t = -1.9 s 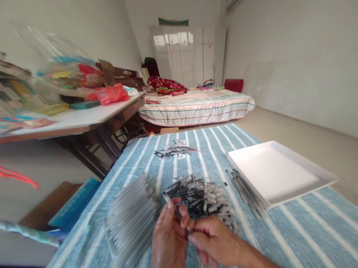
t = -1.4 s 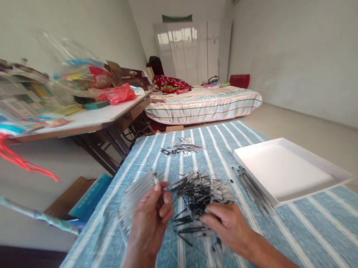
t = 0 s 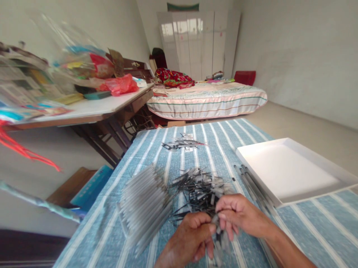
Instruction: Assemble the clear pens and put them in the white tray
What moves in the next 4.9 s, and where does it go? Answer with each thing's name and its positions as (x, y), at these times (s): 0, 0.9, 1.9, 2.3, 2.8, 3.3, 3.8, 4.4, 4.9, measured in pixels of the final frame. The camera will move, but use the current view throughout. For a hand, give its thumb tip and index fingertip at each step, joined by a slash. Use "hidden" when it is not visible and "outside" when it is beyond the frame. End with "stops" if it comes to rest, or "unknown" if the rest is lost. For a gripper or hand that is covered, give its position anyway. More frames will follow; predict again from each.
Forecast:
clear pen: (214, 220) (215, 218) (216, 220) (217, 216) (233, 189) (249, 177) hidden hidden hidden
clear pen: hidden hidden hidden hidden hidden hidden (199, 217) (201, 203) (123, 184)
left hand: (216, 226)/(213, 237) (216, 224)/(214, 236) (216, 226)/(215, 237) (216, 222)/(215, 234) (172, 210)/(171, 217) (148, 196)/(146, 195) (207, 214)/(206, 222) (201, 195)/(206, 193) (142, 181)/(144, 184)
right hand: (216, 214)/(218, 217) (216, 209)/(225, 221) (218, 211)/(221, 216) (218, 205)/(217, 209) (235, 183)/(238, 194) (244, 178)/(242, 181) (250, 189)/(249, 193) (209, 218)/(215, 231) (206, 242)/(216, 256)

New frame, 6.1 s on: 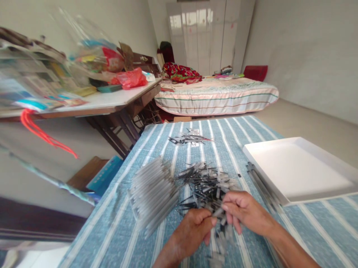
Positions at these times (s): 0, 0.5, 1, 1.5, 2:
right hand: (221, 206)/(227, 214) (220, 208)/(221, 207) (220, 203)/(224, 210) (221, 202)/(227, 212) (221, 203)/(222, 206)

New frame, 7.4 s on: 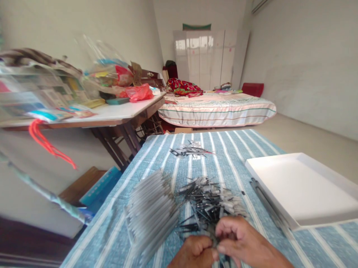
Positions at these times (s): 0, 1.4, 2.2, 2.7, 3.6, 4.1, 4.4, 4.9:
clear pen: (214, 240) (219, 256) (220, 230) (232, 219) (261, 191) (261, 193) hidden hidden
clear pen: hidden hidden hidden hidden hidden (184, 222) (189, 225) (199, 231)
left hand: (220, 249)/outside outside/(220, 263) (215, 243)/(217, 264) (193, 234)/(192, 246) (171, 208)/(170, 206) (194, 215)/(192, 218) (204, 223)/(203, 220) (196, 216)/(199, 213)
right hand: (221, 246)/(221, 249) (221, 252)/(225, 251) (226, 225)/(222, 217) (234, 209)/(239, 219) (263, 200)/(264, 203) (263, 203)/(262, 208) (241, 210)/(243, 218) (204, 254)/outside

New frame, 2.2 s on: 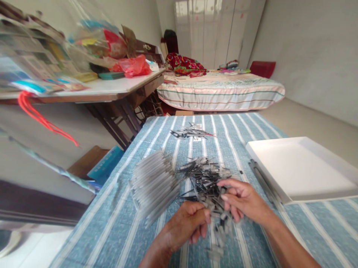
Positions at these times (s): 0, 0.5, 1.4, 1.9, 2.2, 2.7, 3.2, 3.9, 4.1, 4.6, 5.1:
clear pen: (215, 201) (227, 192) (257, 170) (256, 172) hidden hidden hidden hidden hidden hidden hidden
clear pen: hidden hidden hidden (182, 194) (187, 196) (195, 201) (144, 173) (212, 200) (214, 202) stops
left hand: (210, 211)/(211, 226) (190, 203)/(190, 212) (170, 182)/(169, 180) (191, 189)/(189, 191) (201, 195)/(200, 192) (193, 188)/(197, 187) (150, 167)/(153, 169) (215, 204)/(211, 217) (216, 206)/(214, 218) stops
right hand: (221, 197)/(218, 191) (230, 184)/(234, 193) (258, 178)/(258, 180) (257, 181)/(256, 184) (237, 185)/(237, 192) (200, 218)/(203, 230) (187, 238)/(193, 247) (214, 190)/(222, 202) (217, 194)/(218, 200) (218, 197)/(218, 198) (216, 197)/(220, 201)

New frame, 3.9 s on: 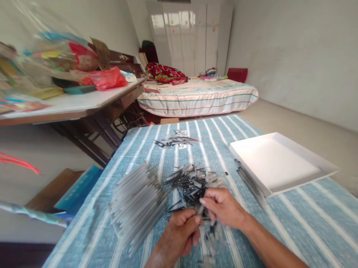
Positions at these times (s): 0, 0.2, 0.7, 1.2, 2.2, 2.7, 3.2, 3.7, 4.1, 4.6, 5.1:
clear pen: (200, 211) (202, 213) (204, 213) (201, 214) (204, 218) (205, 216) (203, 216) (220, 181) (242, 171) (239, 179) hidden
clear pen: hidden hidden hidden hidden hidden hidden hidden hidden hidden (171, 206) (201, 211)
left hand: (203, 215)/(200, 230) (203, 216)/(203, 231) (205, 216)/(205, 231) (204, 216)/(203, 231) (204, 222)/(206, 235) (204, 222)/(204, 235) (202, 220)/(203, 235) (154, 202)/(156, 200) (151, 200)/(152, 195) (179, 204)/(179, 200) (215, 224)/(217, 228)
right hand: (200, 200)/(209, 211) (203, 204)/(205, 210) (205, 206)/(205, 208) (203, 208)/(208, 211) (208, 212)/(208, 212) (212, 210)/(211, 209) (207, 207)/(210, 212) (219, 178)/(221, 183) (241, 173)/(242, 175) (243, 182)/(242, 185) (201, 212)/(204, 219)

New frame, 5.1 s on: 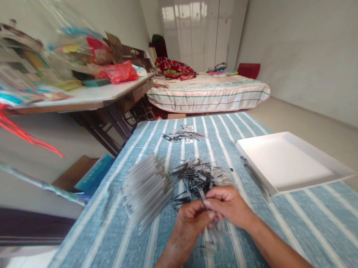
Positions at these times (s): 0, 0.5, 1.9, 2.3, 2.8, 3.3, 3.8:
clear pen: (205, 200) (185, 195) (200, 203) (202, 207) (203, 211) (204, 208) (203, 207)
left hand: (218, 212)/(219, 217) (188, 191)/(188, 190) (199, 209)/(193, 228) (200, 215)/(194, 235) (201, 218)/(193, 239) (203, 216)/(196, 233) (203, 215)/(196, 232)
right hand: (205, 201)/(207, 207) (193, 216)/(204, 231) (205, 191)/(215, 205) (206, 196)/(216, 211) (207, 204)/(210, 206) (207, 201)/(210, 207) (207, 199)/(209, 202)

